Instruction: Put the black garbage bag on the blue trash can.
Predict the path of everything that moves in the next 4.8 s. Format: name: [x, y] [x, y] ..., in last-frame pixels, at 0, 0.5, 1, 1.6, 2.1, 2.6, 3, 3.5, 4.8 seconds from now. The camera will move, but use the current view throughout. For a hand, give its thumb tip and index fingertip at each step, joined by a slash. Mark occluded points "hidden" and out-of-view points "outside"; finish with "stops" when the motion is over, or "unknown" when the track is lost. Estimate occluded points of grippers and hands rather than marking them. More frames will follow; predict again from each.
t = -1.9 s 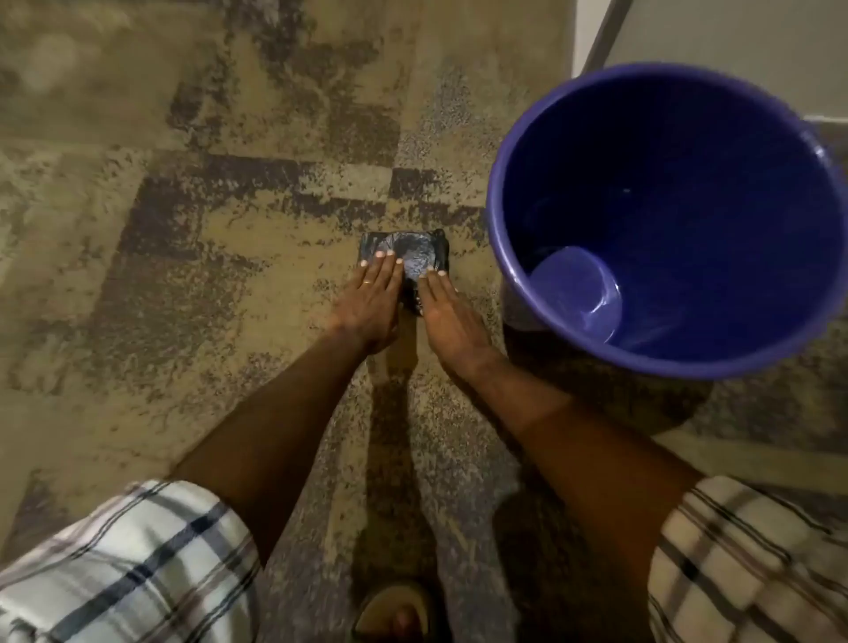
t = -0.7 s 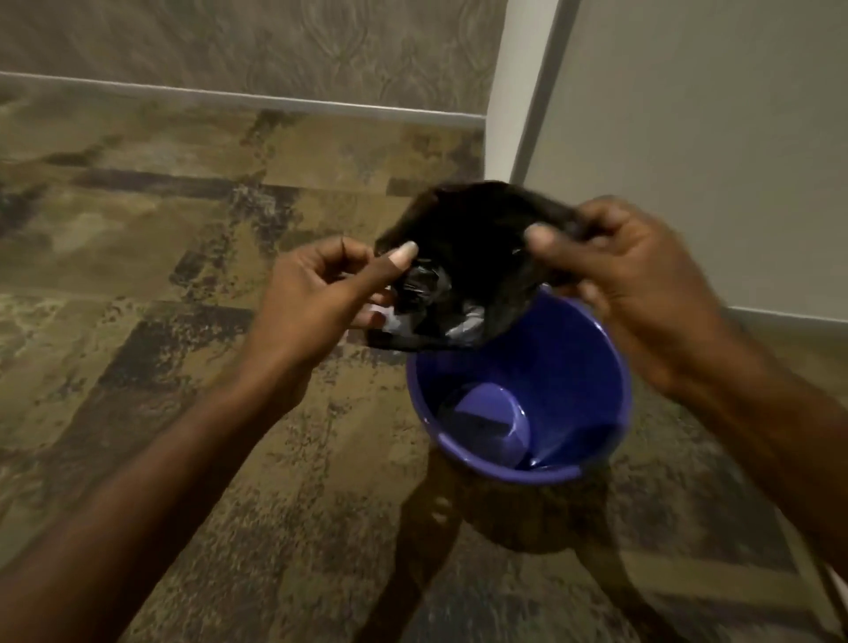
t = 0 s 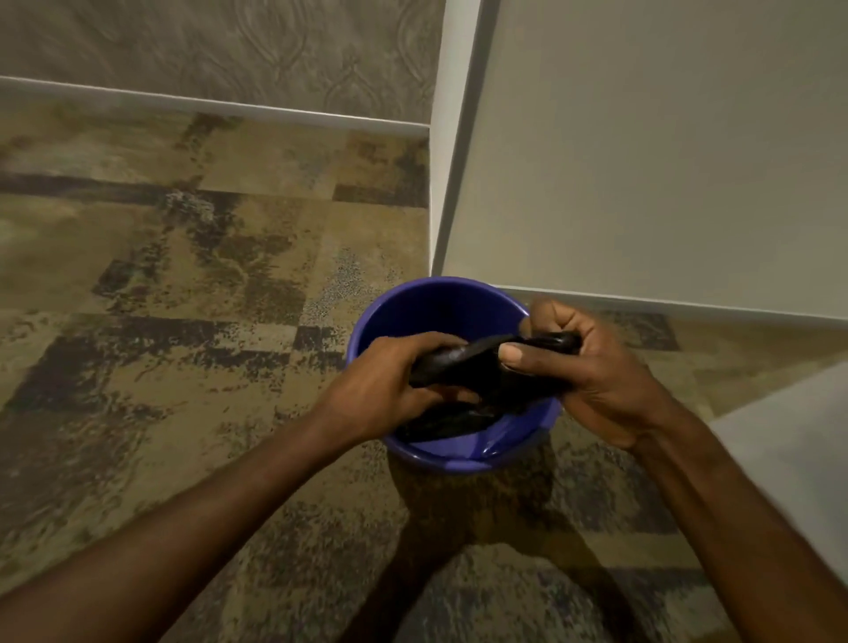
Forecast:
black garbage bag: [488, 378] [442, 365] [456, 401] [445, 400] [448, 386] [488, 430] [463, 427] [463, 386] [460, 381]
left hand: [467, 399]/[469, 334] [408, 298]/[403, 337] [457, 353]/[470, 357] [437, 363]/[426, 339] [407, 305]/[437, 327] [386, 418]/[389, 427] [350, 365]/[353, 371] [394, 284]/[386, 296] [379, 303]/[388, 314]
right hand: [508, 359]/[549, 348] [574, 338]/[563, 293] [446, 344]/[438, 334] [505, 366]/[497, 337] [451, 372]/[468, 322] [577, 466]/[571, 391] [579, 424]/[584, 410] [574, 404]/[558, 370] [539, 342]/[537, 342]

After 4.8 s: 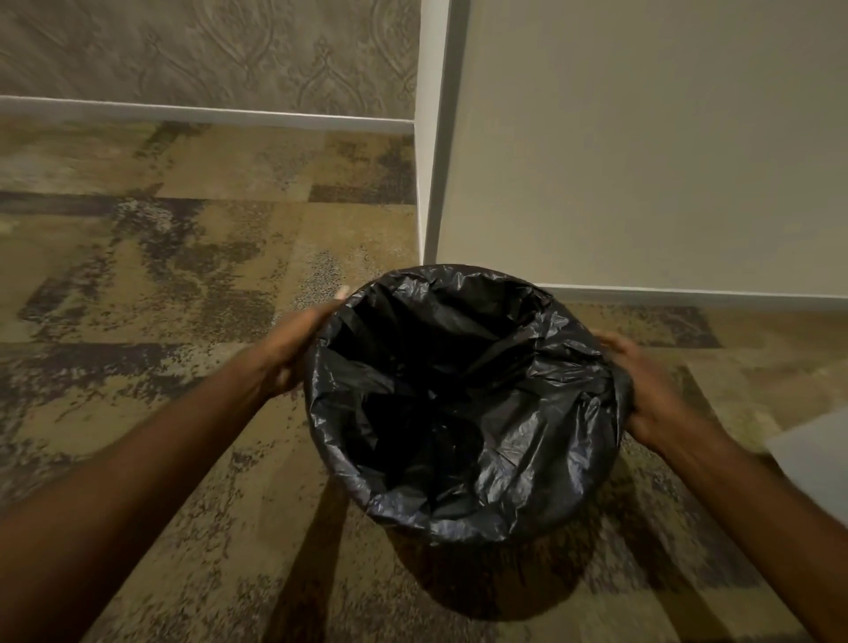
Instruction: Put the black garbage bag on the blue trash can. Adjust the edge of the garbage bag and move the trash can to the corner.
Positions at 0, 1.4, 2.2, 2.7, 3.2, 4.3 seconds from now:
black garbage bag: [464, 402] [455, 411] [459, 410] [460, 404] [441, 409] [835, 231]
blue plastic trash can: [464, 408] [464, 408] [464, 408] [464, 408] [461, 418] outside
left hand: [350, 303]/[363, 318] [364, 525]/[387, 448] [362, 315]/[361, 297] [357, 336]/[360, 303] [329, 348]/[346, 332] [712, 181]/[698, 184]
right hand: [571, 341]/[568, 341] [558, 592]/[490, 446] [398, 378]/[418, 363] [429, 478]/[416, 425] [570, 433]/[566, 417] outside

